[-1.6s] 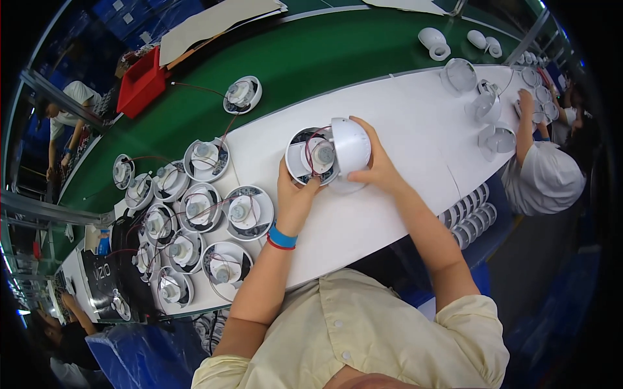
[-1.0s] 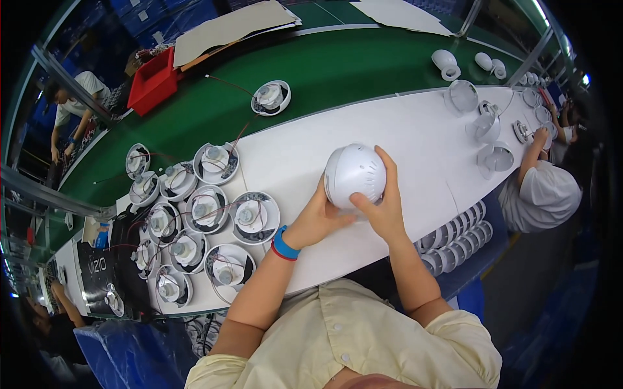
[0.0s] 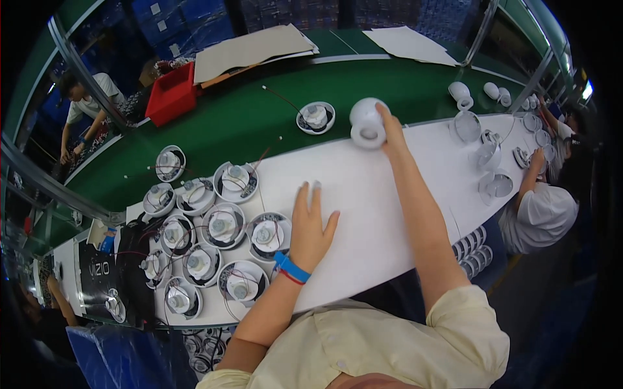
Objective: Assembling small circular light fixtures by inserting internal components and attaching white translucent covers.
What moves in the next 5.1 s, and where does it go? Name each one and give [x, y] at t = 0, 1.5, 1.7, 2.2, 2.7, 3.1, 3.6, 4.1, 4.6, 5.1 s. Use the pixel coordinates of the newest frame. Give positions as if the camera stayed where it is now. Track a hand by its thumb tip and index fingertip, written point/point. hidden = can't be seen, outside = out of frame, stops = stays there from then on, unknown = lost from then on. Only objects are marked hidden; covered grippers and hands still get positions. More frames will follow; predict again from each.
white dome cover: [369, 122] [430, 110] stops
round white base with wired circuit board: [315, 118] [327, 211] [327, 210] [329, 211] [331, 209] [332, 210] [328, 217] [344, 216] [337, 226] hidden
white dome cover: [495, 187] [492, 185] [466, 193] [428, 190] [381, 233] [379, 238] [391, 224] [394, 233] [369, 231] [344, 233]
left hand: [336, 212]/[320, 191] [350, 219]/[347, 190] [358, 218]/[355, 217] [356, 217]/[358, 214] [360, 222]/[357, 217] [359, 226]/[359, 223] [314, 226]/[301, 200] [339, 237]/[330, 207] [347, 236]/[349, 201] [308, 206]/[343, 204]
right hand: [377, 108]/[377, 115] [506, 183]/[507, 170] [486, 200]/[486, 175] [422, 208]/[431, 169] [399, 246]/[368, 210] [392, 251]/[369, 209] [384, 241]/[385, 200] [370, 253]/[403, 213] [354, 250]/[381, 207] [354, 236]/[356, 201]

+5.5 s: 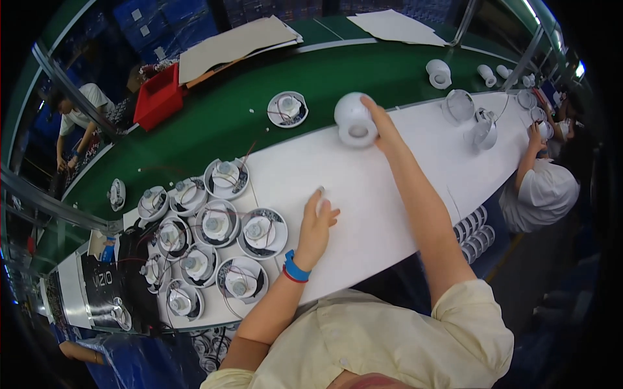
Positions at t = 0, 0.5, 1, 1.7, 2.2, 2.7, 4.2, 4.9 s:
white dome cover: [356, 119] [434, 73] stops
round white base with wired circuit board: [287, 109] [287, 109] [331, 186] [368, 180] [350, 188] [342, 185] [344, 192] hidden
white dome cover: [484, 134] [484, 134] [484, 134] [432, 179] [396, 164] [373, 223] [364, 204] [340, 216]
left hand: [325, 201]/[325, 193] [338, 222]/[334, 207] [301, 209]/[272, 184] [355, 201]/[352, 190] [351, 198]/[349, 195] [358, 205]/[355, 200] [338, 214]/[322, 184] [304, 196]/[333, 182]
right hand: [363, 101]/[364, 106] [328, 93]/[329, 80] [332, 190]/[322, 182] [458, 187]/[460, 152] [415, 163]/[402, 149] [395, 226]/[370, 189] [359, 225]/[393, 185] [337, 239]/[368, 191]

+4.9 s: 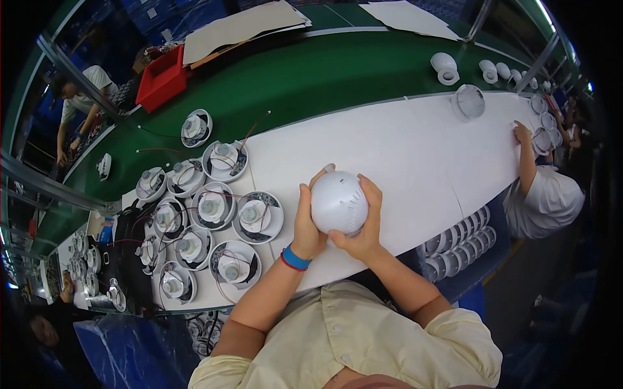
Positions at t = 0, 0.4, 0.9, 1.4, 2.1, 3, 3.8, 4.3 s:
white dome cover: [339, 203] [342, 143] [369, 82] stops
round white base with wired circuit board: [196, 127] [196, 127] [196, 127] [306, 108] [355, 166] [338, 187] [332, 195] [335, 199]
white dome cover: [468, 101] [468, 101] [468, 101] [468, 101] [460, 107] [377, 191] [372, 222] [390, 203]
left hand: [298, 182]/[330, 168] [309, 182]/[321, 175] [347, 211]/[343, 187] [296, 185]/[274, 161] [342, 188]/[344, 173] [343, 187]/[339, 184] [343, 196]/[336, 186] [316, 209]/[310, 185]
right hand: [331, 229]/[366, 180] [348, 127]/[350, 116] [264, 100]/[271, 76] [318, 129]/[310, 124] [474, 118]/[476, 104] [412, 190]/[382, 156] [394, 233]/[371, 182] [384, 220]/[396, 174]

